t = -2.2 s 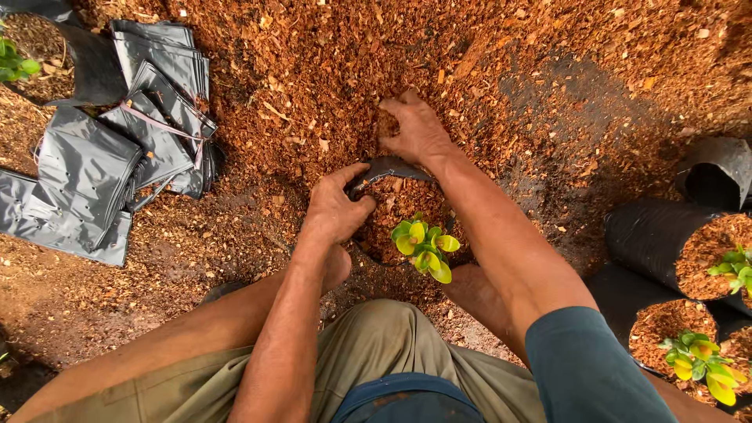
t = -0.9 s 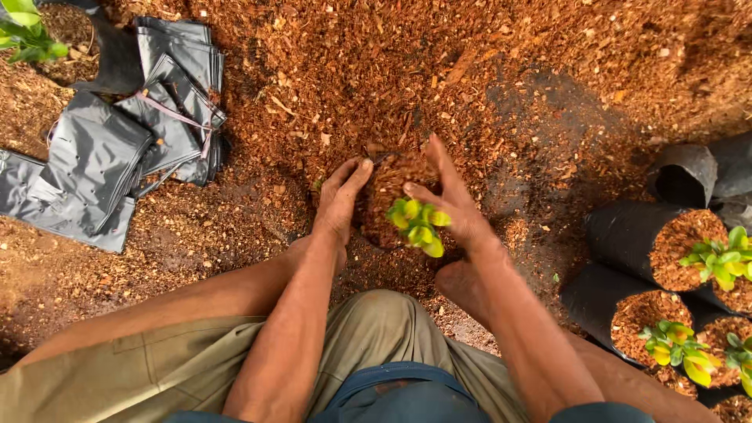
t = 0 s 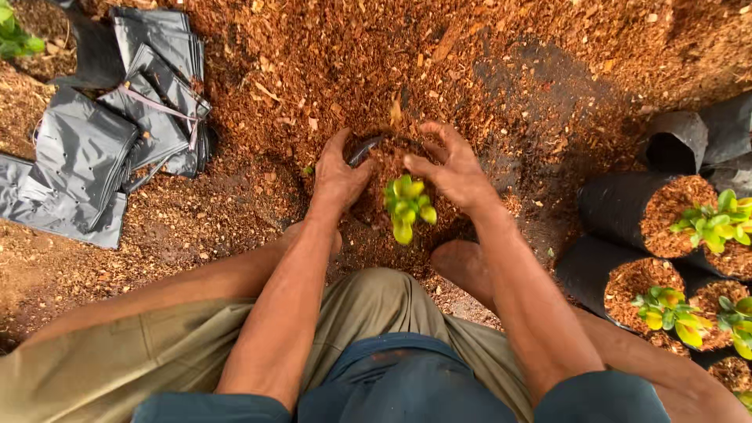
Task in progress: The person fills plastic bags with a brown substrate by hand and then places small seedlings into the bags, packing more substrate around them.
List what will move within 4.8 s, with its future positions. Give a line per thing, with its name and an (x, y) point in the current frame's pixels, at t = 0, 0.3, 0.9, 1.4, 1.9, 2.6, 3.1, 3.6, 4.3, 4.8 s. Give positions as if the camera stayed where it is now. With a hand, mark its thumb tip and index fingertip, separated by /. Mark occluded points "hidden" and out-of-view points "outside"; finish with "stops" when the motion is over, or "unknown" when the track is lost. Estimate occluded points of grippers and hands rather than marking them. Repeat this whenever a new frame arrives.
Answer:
black plastic bag with substrate and seedling: (391, 182) (387, 184) (391, 189) (390, 189) (392, 194) (381, 194) (385, 197) (384, 197) (390, 207) (384, 210)
left hand: (372, 167)/(348, 138) (369, 170)/(351, 132) (370, 185)/(352, 153) (355, 172)/(347, 154) (365, 181)/(350, 166) (362, 192)/(347, 146) (364, 194)/(351, 155) (364, 207)/(378, 142) (380, 249)/(402, 222) (377, 235)/(355, 165)
right hand: (405, 174)/(409, 138) (410, 180)/(416, 190) (417, 176)/(438, 163) (424, 212)/(420, 186) (438, 223)/(439, 208) (417, 190)/(428, 194) (382, 129)/(402, 129) (364, 125)/(362, 106) (413, 184)/(388, 186) (413, 198)/(402, 186)

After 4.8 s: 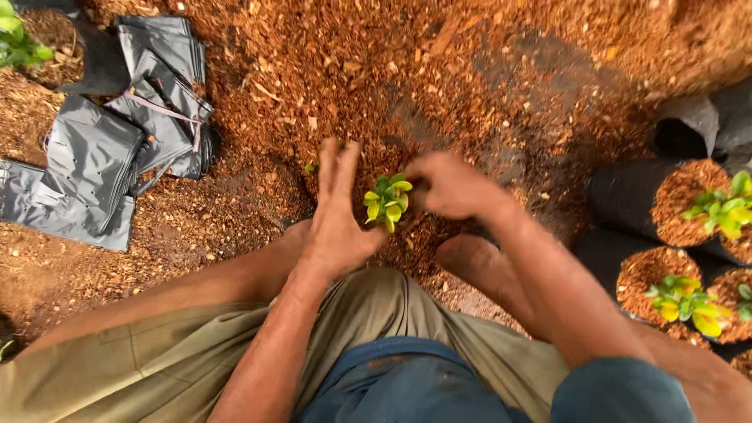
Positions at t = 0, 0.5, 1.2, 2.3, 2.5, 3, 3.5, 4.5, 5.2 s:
black plastic bag with substrate and seedling: (385, 202) (382, 202) (369, 186) (367, 177) (370, 185) (375, 191) (377, 194) (383, 200) (390, 182)
left hand: (378, 227)/(354, 155) (359, 177)/(353, 157) (339, 184)/(329, 156) (382, 244)/(398, 196) (383, 237)/(398, 197) (378, 231)/(389, 200) (370, 221)/(384, 201) (350, 183)/(318, 174) (361, 183)/(340, 152)
right hand: (416, 190)/(405, 179) (400, 193)/(390, 160) (415, 144)/(407, 161) (391, 175)/(366, 149) (386, 161)/(369, 151) (393, 175)/(390, 175) (399, 199)/(393, 188) (376, 182)/(368, 169) (413, 159)/(424, 146)

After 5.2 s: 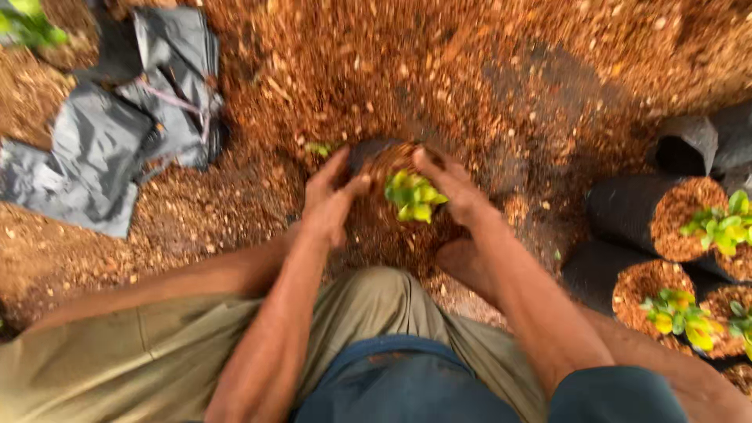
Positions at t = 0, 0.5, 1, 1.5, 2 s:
left hand: (363, 186)/(343, 155) (370, 182)/(356, 153) (377, 193)/(342, 168) (379, 190)/(350, 168) (377, 174)/(355, 174)
right hand: (416, 164)/(425, 152) (390, 169)/(408, 175) (408, 164)/(429, 153) (394, 174)/(408, 150) (401, 165)/(415, 151)

